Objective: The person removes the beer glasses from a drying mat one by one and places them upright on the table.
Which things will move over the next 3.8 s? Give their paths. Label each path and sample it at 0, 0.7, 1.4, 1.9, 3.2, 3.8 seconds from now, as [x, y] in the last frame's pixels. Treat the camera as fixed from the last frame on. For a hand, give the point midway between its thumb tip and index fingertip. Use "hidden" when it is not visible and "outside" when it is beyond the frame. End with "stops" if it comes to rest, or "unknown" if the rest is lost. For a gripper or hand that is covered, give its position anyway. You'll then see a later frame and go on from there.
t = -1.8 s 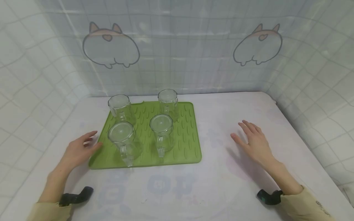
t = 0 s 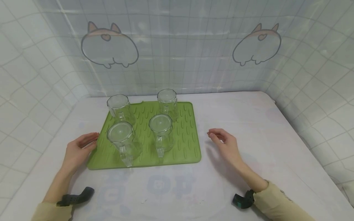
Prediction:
right hand: [206, 133] [191, 139] [172, 145] [162, 146] [151, 148] [152, 149]

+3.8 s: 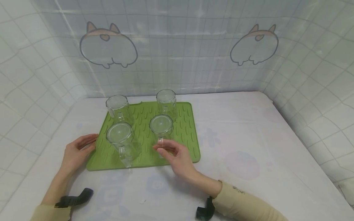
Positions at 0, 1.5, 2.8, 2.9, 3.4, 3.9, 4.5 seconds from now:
clear glass beer mug: [163, 133] [178, 128] [186, 128] stops
left hand: [88, 140] [88, 140] [86, 131] [87, 129] [92, 121] [114, 121] [135, 123]
right hand: [151, 149] [169, 145] [176, 145] stops

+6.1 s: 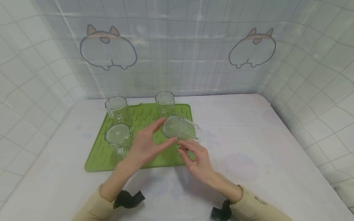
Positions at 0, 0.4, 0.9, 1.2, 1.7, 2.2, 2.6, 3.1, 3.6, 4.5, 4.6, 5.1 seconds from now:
clear glass beer mug: [182, 129] [182, 130] [180, 132] [180, 132] [179, 131] [177, 129] [175, 128] [174, 126] [171, 123] [169, 121] stops
left hand: [165, 129] [166, 130] [165, 130] [164, 130] [164, 130] [162, 128] [159, 126] [157, 125] [154, 123] [149, 120] stops
right hand: [172, 149] [171, 151] [169, 154] [169, 154] [169, 153] [171, 152] [173, 150] [178, 145] [183, 140] [182, 140] stops

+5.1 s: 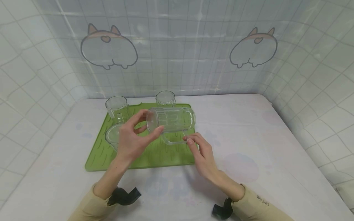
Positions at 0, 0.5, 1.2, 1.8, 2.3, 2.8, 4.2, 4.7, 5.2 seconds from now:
clear glass beer mug: [171, 120] [172, 119] [175, 118] [177, 118] [178, 119] [179, 119] [178, 124] [177, 125] [177, 127]
left hand: [152, 121] [152, 121] [155, 123] [157, 125] [159, 128] [162, 131] [164, 137] stops
right hand: [181, 142] [183, 140] [186, 137] [190, 134] [192, 133] [193, 131] [189, 132] [187, 134] [186, 136]

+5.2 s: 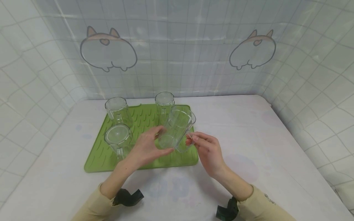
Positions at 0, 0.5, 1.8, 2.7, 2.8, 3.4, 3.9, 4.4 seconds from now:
clear glass beer mug: [177, 129] [177, 129] [181, 129] [183, 128] [183, 128] [185, 127] [188, 125] [189, 124]
left hand: [164, 141] [165, 142] [154, 134] [86, 107] [81, 107] [80, 125] [88, 130] [91, 131]

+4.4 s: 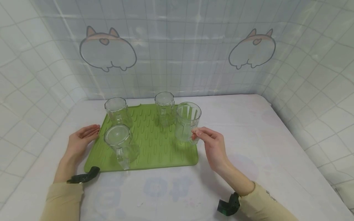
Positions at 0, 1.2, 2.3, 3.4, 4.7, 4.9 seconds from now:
clear glass beer mug: [188, 122] [197, 116] [225, 107] [240, 107] [253, 109] [255, 110]
right hand: [190, 133] [200, 125] [227, 112] [244, 108] [259, 111] [260, 112]

